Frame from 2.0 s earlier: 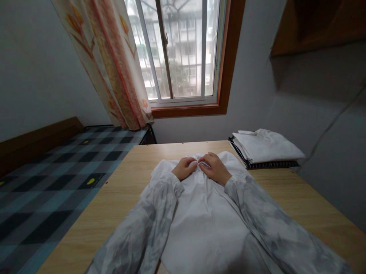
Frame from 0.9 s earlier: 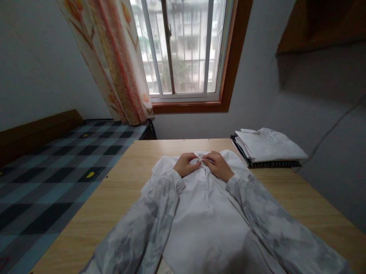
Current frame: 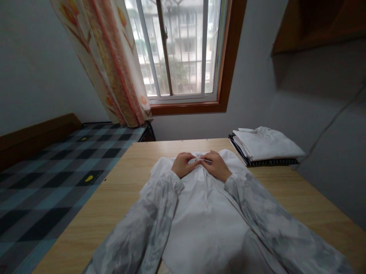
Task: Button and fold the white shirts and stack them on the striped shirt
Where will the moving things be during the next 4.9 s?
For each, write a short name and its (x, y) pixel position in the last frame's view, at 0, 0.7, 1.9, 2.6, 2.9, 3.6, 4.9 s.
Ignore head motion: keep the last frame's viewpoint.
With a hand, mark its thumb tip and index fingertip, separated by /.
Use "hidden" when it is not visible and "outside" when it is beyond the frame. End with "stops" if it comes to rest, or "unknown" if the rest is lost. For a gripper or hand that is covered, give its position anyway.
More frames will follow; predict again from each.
white short-sleeved button shirt: (203, 205) (204, 205) (204, 205) (204, 205) (202, 205) (203, 198) (201, 194)
left hand: (202, 162)/(198, 163) (200, 159)/(199, 161) (200, 159)/(199, 162) (200, 159)/(199, 161) (197, 155)/(196, 157) (191, 147)/(187, 142) (197, 166)/(197, 166)
right hand: (199, 161)/(198, 162) (200, 160)/(200, 160) (202, 161)/(201, 159) (206, 156)/(205, 152) (204, 158)/(207, 158) (207, 160)/(204, 161) (197, 166)/(198, 166)

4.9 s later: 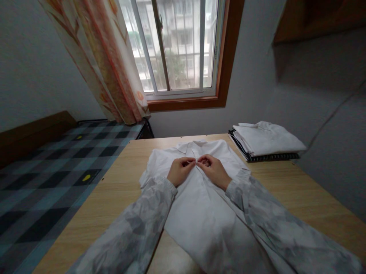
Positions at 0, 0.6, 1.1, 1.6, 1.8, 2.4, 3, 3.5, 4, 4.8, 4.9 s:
white short-sleeved button shirt: (201, 191) (201, 191) (200, 191) (200, 192) (200, 192) (201, 192) (201, 192) (201, 191) (202, 174) stops
left hand: (196, 162)/(196, 162) (198, 162)/(198, 162) (197, 160)/(197, 161) (195, 160)/(196, 162) (195, 160)/(196, 162) (195, 161)/(197, 162) (195, 162)/(195, 164) (197, 169)/(197, 167) (197, 153)/(196, 146) (196, 162)/(196, 163) (196, 162)/(195, 163)
right hand: (197, 163)/(198, 162) (196, 163)/(197, 163) (196, 162)/(197, 162) (195, 163)/(197, 162) (196, 163)/(198, 161) (197, 161)/(197, 163) (198, 161)/(197, 163) (205, 171)/(202, 166) (212, 174)/(204, 163) (202, 163)/(202, 163) (203, 161)/(202, 163)

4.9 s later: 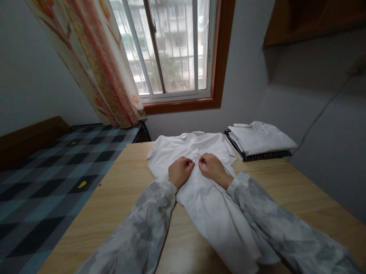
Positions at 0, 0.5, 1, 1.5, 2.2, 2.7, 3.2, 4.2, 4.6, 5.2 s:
right hand: (201, 163)/(200, 165) (198, 161)/(197, 162) (197, 160)/(196, 157) (196, 161)/(196, 161) (195, 161)/(196, 163) (197, 161)/(196, 163) (197, 162)/(195, 162) (197, 162)/(196, 162) (197, 163)/(196, 162) (197, 164)/(197, 166)

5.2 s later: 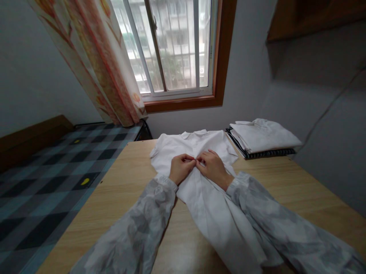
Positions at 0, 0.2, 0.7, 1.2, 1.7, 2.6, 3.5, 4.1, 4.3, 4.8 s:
white short-sleeved button shirt: (200, 173) (200, 173) (200, 173) (199, 172) (199, 172) (199, 172) (197, 155) stops
right hand: (197, 162)/(198, 164) (198, 162)/(199, 164) (197, 162)/(197, 165) (197, 160)/(197, 161) (197, 158)/(198, 161) (210, 179)/(204, 167) (202, 166)/(204, 162) (196, 164)/(193, 163) stops

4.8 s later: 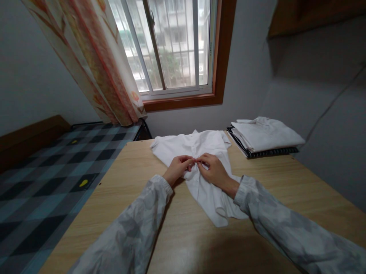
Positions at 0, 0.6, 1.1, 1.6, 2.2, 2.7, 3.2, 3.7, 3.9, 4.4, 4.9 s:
left hand: (196, 160)/(195, 163) (199, 162)/(195, 161) (198, 162)/(195, 160) (197, 162)/(193, 160) (194, 165)/(193, 165) (196, 165)/(195, 166) (196, 166)/(195, 166) (196, 166)/(196, 167) (197, 167)/(196, 167) (199, 162)/(197, 163) (197, 161)/(195, 161)

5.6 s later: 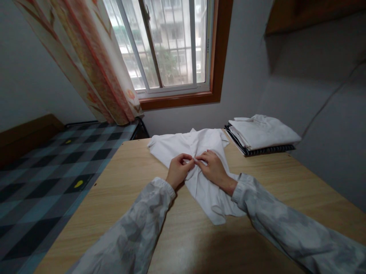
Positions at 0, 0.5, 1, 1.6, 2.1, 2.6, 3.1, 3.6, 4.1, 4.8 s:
left hand: (195, 161)/(193, 160) (196, 161)/(193, 160) (197, 161)/(194, 161) (195, 160)/(194, 161) (197, 170)/(195, 158) (194, 170)/(187, 170) (190, 171)/(190, 170) (197, 161)/(195, 163) stops
right hand: (195, 161)/(194, 162) (196, 161)/(198, 165) (197, 161)/(198, 165) (199, 160)/(196, 160) (209, 168)/(206, 161) (207, 168)/(211, 163) (203, 160)/(201, 162) (199, 163)/(197, 162) (201, 162)/(198, 161) (197, 163)/(195, 164)

